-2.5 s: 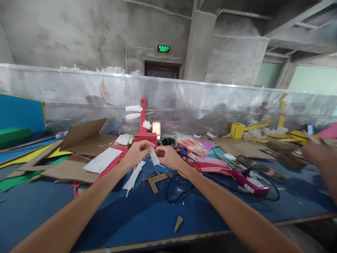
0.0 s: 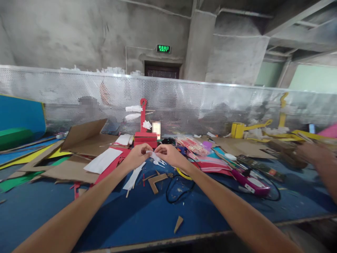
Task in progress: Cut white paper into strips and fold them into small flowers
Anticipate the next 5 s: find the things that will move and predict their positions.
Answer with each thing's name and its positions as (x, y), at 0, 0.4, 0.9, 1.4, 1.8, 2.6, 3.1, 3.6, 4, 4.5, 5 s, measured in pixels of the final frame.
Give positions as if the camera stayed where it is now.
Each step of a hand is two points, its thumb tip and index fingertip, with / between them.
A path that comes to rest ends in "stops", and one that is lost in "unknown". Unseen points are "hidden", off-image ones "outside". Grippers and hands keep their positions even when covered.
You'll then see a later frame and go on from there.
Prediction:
right hand: (156, 155)/(155, 155) (155, 158)/(155, 152) (155, 159)/(156, 156) (156, 164)/(152, 157) (156, 156)/(154, 157) (156, 151)/(155, 152) (156, 151)/(155, 151) (158, 147)/(159, 155) (155, 152)/(154, 151) stops

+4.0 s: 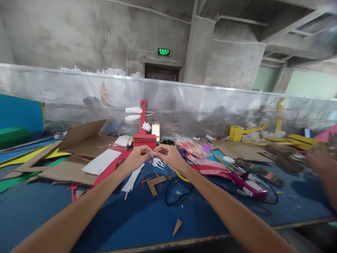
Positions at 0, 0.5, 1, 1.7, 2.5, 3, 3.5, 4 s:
right hand: (154, 154)/(153, 152) (156, 153)/(156, 156) (155, 156)/(155, 158) (156, 153)/(156, 156) (156, 155)/(155, 155) (157, 156)/(154, 157) (157, 154)/(155, 159) (155, 160)/(155, 159)

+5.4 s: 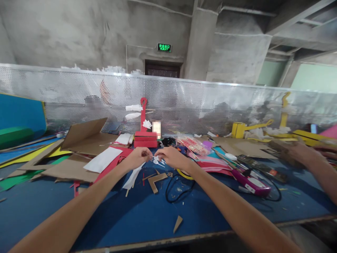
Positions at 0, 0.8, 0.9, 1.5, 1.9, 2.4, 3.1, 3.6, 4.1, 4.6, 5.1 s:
white paper strip: (133, 176) (133, 176) (133, 176) (133, 176) (133, 172) (149, 159) (149, 160) (150, 161) stops
white paper strip: (133, 176) (133, 176) (133, 176) (133, 176) (133, 172) (149, 159) (149, 160) (150, 161) stops
left hand: (153, 157)/(152, 158) (152, 157)/(152, 158) (152, 157)/(152, 158) (141, 165)/(141, 160) (142, 161)/(143, 156) (153, 149)/(151, 145) (153, 150)/(151, 145) (153, 150)/(151, 146) stops
right hand: (161, 156)/(154, 158) (161, 152)/(160, 159) (160, 153)/(160, 160) (164, 160)/(166, 162) (161, 156)/(163, 158) (153, 156)/(153, 159) (155, 154)/(154, 156) stops

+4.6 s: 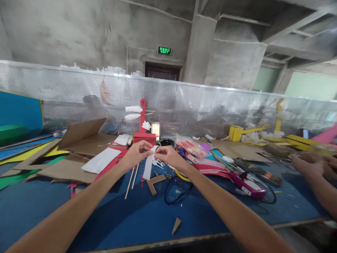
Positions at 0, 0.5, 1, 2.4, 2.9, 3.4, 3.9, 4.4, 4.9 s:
white paper strip: (148, 163) (149, 165) (151, 164) (150, 164) (152, 161) (152, 160) (149, 156) (142, 147) (140, 146)
white paper strip: (148, 163) (149, 165) (151, 164) (150, 164) (152, 161) (152, 160) (152, 152) (158, 146) (169, 140)
left hand: (153, 153)/(152, 148) (153, 153)/(152, 150) (152, 151)/(151, 153) (151, 156)/(153, 158) (151, 154)/(152, 157) (154, 155)/(153, 158) (150, 151)/(146, 152) (135, 146)/(136, 143) (136, 142)/(137, 142)
right hand: (155, 156)/(154, 159) (155, 156)/(155, 159) (155, 156)/(155, 157) (156, 157)/(154, 158) (156, 155)/(155, 157) (155, 156)/(155, 157) (158, 155)/(157, 157) (166, 148)/(168, 150) (177, 137)/(180, 141)

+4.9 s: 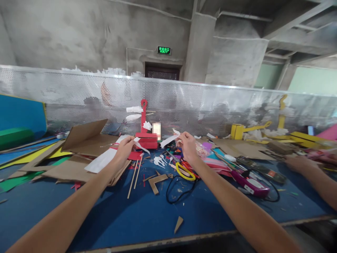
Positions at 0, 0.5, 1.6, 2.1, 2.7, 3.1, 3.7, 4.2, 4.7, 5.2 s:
white paper strip: (141, 146) (143, 172) (141, 176) stops
white paper strip: (170, 140) (173, 145) (160, 161) (158, 162) (155, 163) (154, 164) (156, 161) (155, 164) (158, 159) (157, 155)
left hand: (137, 142)/(138, 142) (146, 167)/(143, 167) (152, 156)/(152, 147) (155, 160)/(154, 157) (155, 167)/(152, 166) (158, 164)/(155, 166) (156, 161)/(152, 165) (157, 167)/(155, 169) (157, 166)/(155, 167) (159, 162)/(158, 156)
right hand: (178, 137)/(181, 140) (174, 140)/(177, 143) (158, 158)/(159, 151) (158, 162)/(159, 155) (159, 164)/(159, 157) (158, 163)/(158, 158) (158, 164)/(154, 162) (156, 163)/(154, 165) (159, 156)/(156, 154) (158, 154)/(157, 152)

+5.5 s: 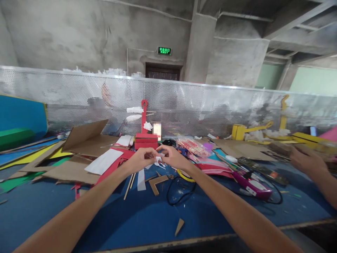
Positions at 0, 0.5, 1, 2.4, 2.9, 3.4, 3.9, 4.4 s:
left hand: (159, 160)/(160, 160) (155, 151)/(151, 153) (154, 151)/(157, 149) (153, 151)/(156, 149) (151, 153)/(155, 150) (152, 156)/(155, 157) (156, 159)/(154, 163) (157, 159)/(155, 163)
right hand: (158, 159)/(155, 154) (156, 158)/(158, 161) (156, 161)/(158, 162) (153, 158)/(155, 161) (158, 159)/(159, 162) (159, 160)/(158, 161) (156, 164)/(156, 157) (156, 161)/(156, 161)

